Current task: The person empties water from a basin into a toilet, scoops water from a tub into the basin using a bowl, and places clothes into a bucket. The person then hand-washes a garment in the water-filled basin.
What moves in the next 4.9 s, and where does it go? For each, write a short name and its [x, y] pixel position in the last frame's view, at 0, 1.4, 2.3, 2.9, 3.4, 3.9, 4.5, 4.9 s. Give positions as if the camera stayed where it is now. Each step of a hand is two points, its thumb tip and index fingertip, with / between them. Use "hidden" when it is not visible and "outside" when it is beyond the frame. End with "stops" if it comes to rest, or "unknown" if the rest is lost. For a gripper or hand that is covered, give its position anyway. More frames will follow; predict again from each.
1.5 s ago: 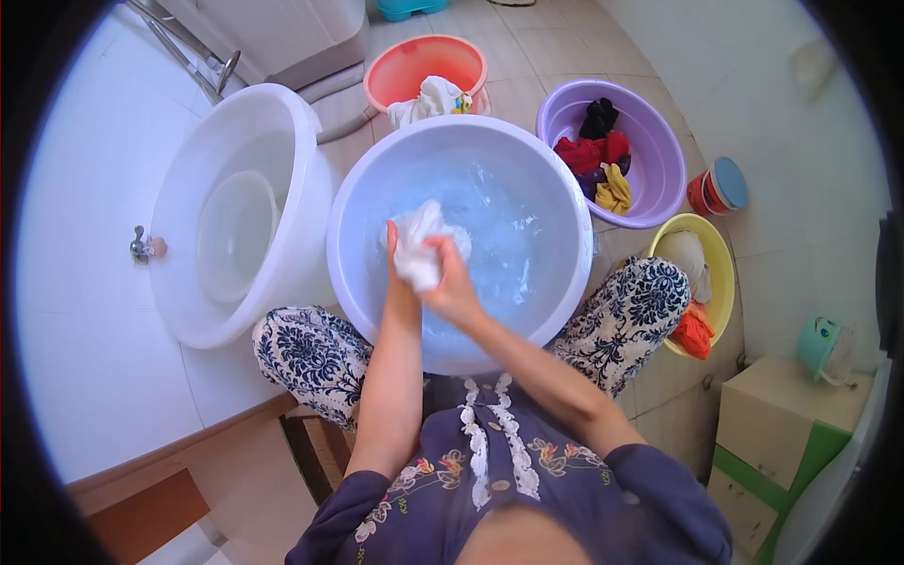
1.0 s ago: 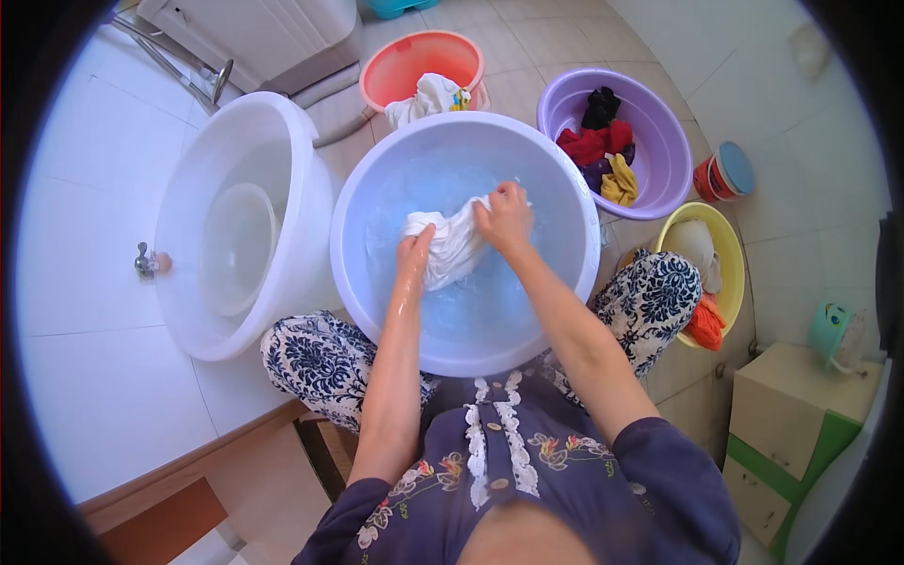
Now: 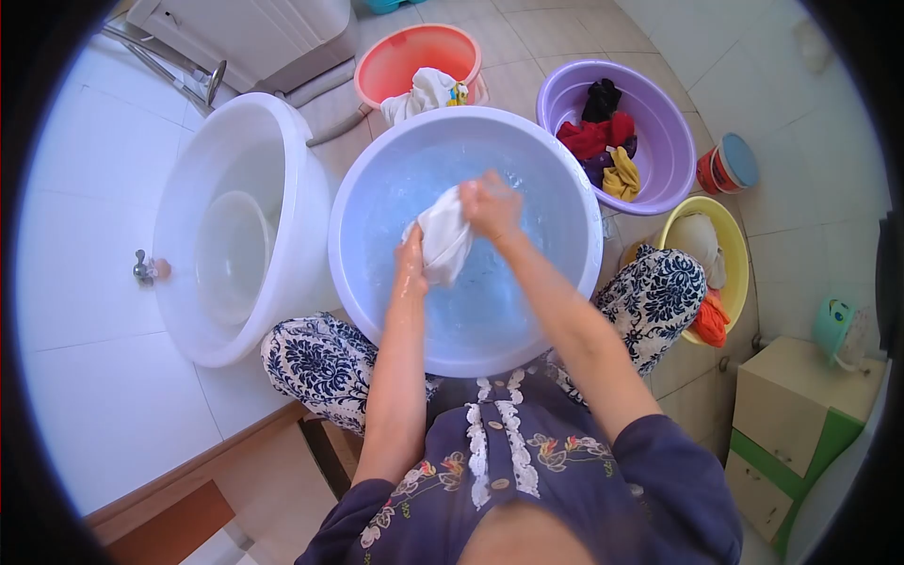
wet white garment: [444, 234] [455, 231] [461, 213] [438, 237] [450, 219] [436, 229] [446, 212] [443, 205]
left hand: [420, 222]/[427, 223] [434, 251]/[408, 235] [438, 240]/[411, 218] [417, 200]/[446, 194] [440, 240]/[423, 228] [408, 196]/[446, 189] [434, 244]/[413, 225] [413, 219]/[422, 212]
right hand: [460, 199]/[471, 194] [487, 225]/[490, 196] [475, 222]/[488, 200] [425, 293]/[425, 268] [469, 225]/[478, 196] [423, 281]/[427, 263] [473, 223]/[481, 204] [457, 219]/[467, 204]

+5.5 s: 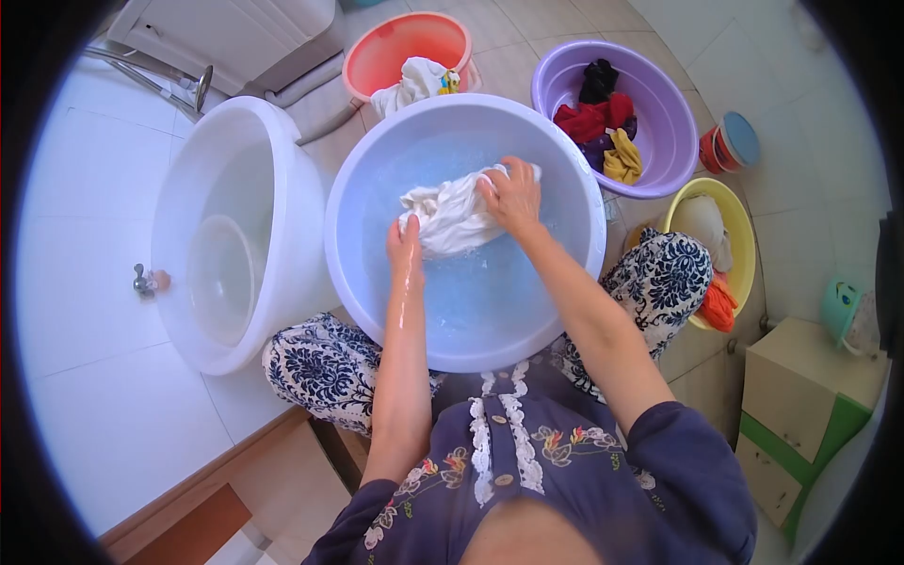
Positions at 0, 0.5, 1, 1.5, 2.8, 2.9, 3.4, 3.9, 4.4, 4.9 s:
wet white garment: [453, 212] [434, 202] [451, 221] [440, 207] [439, 204] [440, 203] [425, 212] [373, 172] [409, 192] [399, 226]
left hand: [419, 217]/[406, 215] [424, 201]/[433, 200] [414, 201]/[429, 195] [406, 217]/[415, 219] [411, 257]/[397, 243] [412, 258]/[400, 243] [402, 264]/[393, 249] [402, 247]/[339, 123] [425, 187]/[438, 160] [383, 210]/[461, 206]
right hand: [473, 193]/[486, 174] [441, 215]/[446, 192] [455, 198]/[468, 189] [456, 202]/[467, 185] [483, 230]/[483, 196] [488, 225]/[492, 188] [479, 216]/[471, 194] [373, 145]/[358, 116] [405, 124]/[413, 127] [418, 125]/[346, 126]

